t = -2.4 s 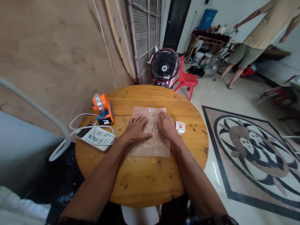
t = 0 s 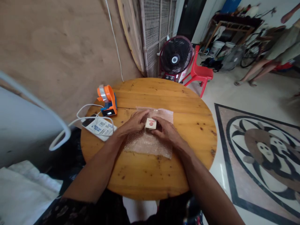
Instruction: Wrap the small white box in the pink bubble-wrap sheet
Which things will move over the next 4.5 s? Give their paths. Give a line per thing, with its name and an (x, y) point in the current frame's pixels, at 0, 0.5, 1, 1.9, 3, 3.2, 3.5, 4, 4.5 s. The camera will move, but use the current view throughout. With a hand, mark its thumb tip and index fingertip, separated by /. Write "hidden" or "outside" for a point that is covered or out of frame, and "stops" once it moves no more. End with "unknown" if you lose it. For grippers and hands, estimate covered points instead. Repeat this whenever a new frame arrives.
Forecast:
pink bubble-wrap sheet: (150, 133) (150, 133) (150, 133) (150, 133) (147, 125) (147, 121) (149, 122) (152, 121) (153, 124)
left hand: (142, 124)/(150, 112) (141, 125)/(149, 112) (141, 121)/(149, 112) (148, 130)/(156, 113) (149, 127)/(155, 114) (147, 118)/(154, 117) (148, 120)/(154, 119) (146, 122)/(148, 123) (149, 123)/(149, 124)
right hand: (153, 131)/(151, 118) (153, 131)/(151, 119) (154, 131)/(152, 116) (161, 119)/(161, 109) (156, 140)/(151, 139) (156, 126)/(154, 125) (158, 122)/(159, 126) stops

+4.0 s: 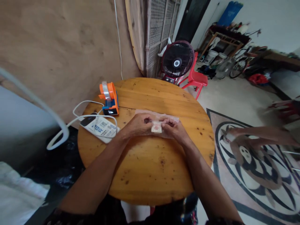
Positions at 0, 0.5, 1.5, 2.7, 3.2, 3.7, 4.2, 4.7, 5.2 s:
left hand: (152, 125)/(153, 125) (155, 126)/(154, 128) (153, 126)/(153, 128) (141, 127)/(132, 121) (144, 129)/(141, 132) (149, 128)/(147, 130) (155, 127)/(153, 130) (156, 130)/(157, 133) (156, 133)/(158, 138)
right hand: (161, 124)/(163, 127) (162, 126)/(165, 128) (157, 130)/(159, 128) (158, 130)/(159, 128) (158, 130)/(159, 128) (158, 131)/(159, 129) (159, 131)/(159, 129) (158, 131)/(158, 128) (161, 131)/(159, 128)

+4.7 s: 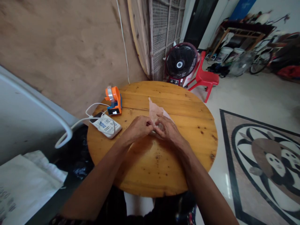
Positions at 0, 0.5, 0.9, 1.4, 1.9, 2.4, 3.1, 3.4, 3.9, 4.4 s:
pink bubble-wrap sheet: (156, 117) (157, 118) (158, 117) (159, 120) (161, 122) stops
right hand: (154, 128)/(155, 125) (156, 128)/(155, 125) (158, 126)/(156, 125) (159, 120)/(156, 121) (160, 114)/(158, 108) (162, 108)/(161, 105) (160, 112)/(159, 105) (164, 110)/(165, 105) (170, 131)/(177, 128) (169, 131)/(172, 136)

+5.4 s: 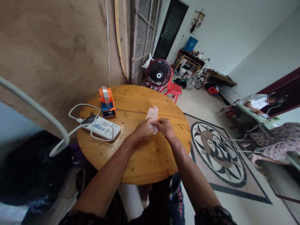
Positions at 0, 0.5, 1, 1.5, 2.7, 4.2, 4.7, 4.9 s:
left hand: (156, 129)/(156, 125) (154, 128)/(154, 114) (153, 123)/(155, 119) (152, 123)/(154, 124) stops
right hand: (155, 123)/(155, 127) (155, 128)/(150, 127) (154, 127)/(151, 125) (155, 128)/(153, 119) (153, 108)/(152, 105) (158, 104)/(158, 104) (156, 107)/(156, 107) (156, 108)/(156, 107)

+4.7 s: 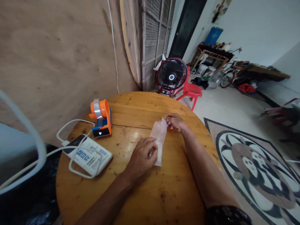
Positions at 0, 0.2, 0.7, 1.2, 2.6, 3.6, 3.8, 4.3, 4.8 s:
right hand: (165, 120)/(164, 120) (165, 121)/(164, 121) (165, 118)/(166, 120) (173, 124)/(165, 118) (172, 128)/(169, 128) (161, 125)/(159, 126) (161, 127)/(158, 124) (160, 126)/(166, 122) (159, 125)/(162, 122)

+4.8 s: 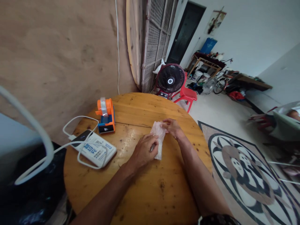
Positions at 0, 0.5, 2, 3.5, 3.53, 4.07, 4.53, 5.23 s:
pink bubble-wrap sheet: (158, 138) (158, 138) (156, 138) (155, 138) (155, 138) (155, 137) (157, 142) (157, 151)
right hand: (160, 124)/(162, 122) (160, 123)/(161, 120) (157, 125)/(160, 120) (154, 127)/(157, 127) (154, 127)/(157, 128) (154, 126)/(157, 127) (157, 139)/(160, 137) (158, 156)/(155, 153)

